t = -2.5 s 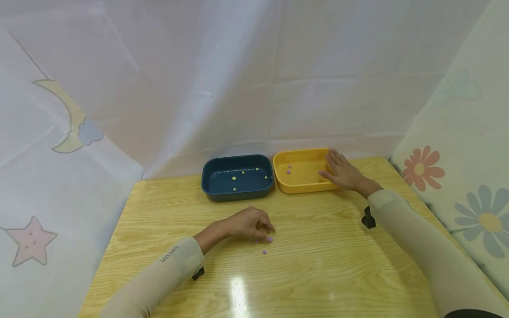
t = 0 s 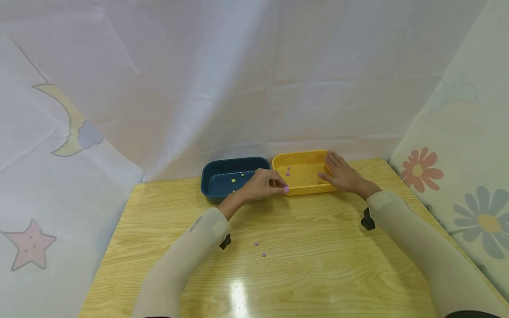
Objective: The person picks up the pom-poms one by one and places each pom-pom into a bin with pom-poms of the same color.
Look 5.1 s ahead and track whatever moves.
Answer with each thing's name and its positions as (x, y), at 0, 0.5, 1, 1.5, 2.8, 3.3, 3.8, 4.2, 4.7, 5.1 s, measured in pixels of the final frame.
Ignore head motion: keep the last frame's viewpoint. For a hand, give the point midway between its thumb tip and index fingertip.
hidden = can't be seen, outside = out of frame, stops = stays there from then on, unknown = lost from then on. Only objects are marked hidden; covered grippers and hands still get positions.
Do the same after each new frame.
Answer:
large purple pom-pom: (285, 189) (287, 173) (285, 164) (283, 162) (284, 176) stops
left hand: (293, 190) (294, 174) (291, 165) (290, 162) (285, 165) (279, 179) (268, 202) (261, 222) (262, 241) (263, 245)

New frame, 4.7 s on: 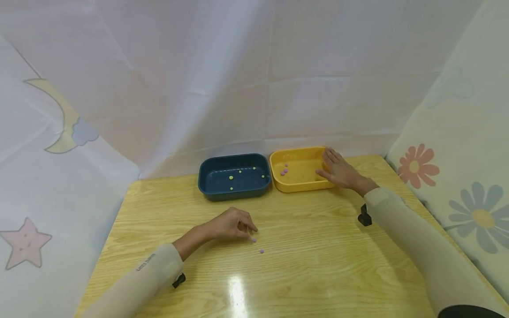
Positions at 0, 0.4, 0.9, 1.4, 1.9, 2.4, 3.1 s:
small purple pom-pom: (254, 241) (254, 241) (253, 240) (256, 236) (265, 212) (274, 186) (280, 167)
left hand: (260, 238) (261, 242) (261, 243) (264, 238) (272, 213) (281, 187) (287, 168)

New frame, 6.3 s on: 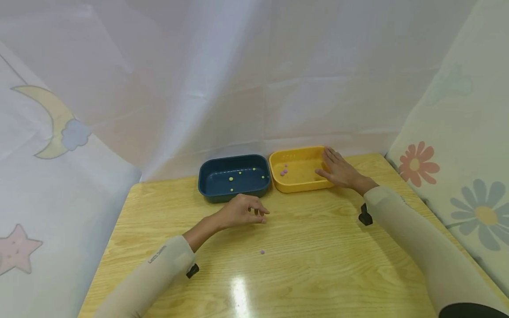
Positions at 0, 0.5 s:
left hand: (272, 219) (267, 245)

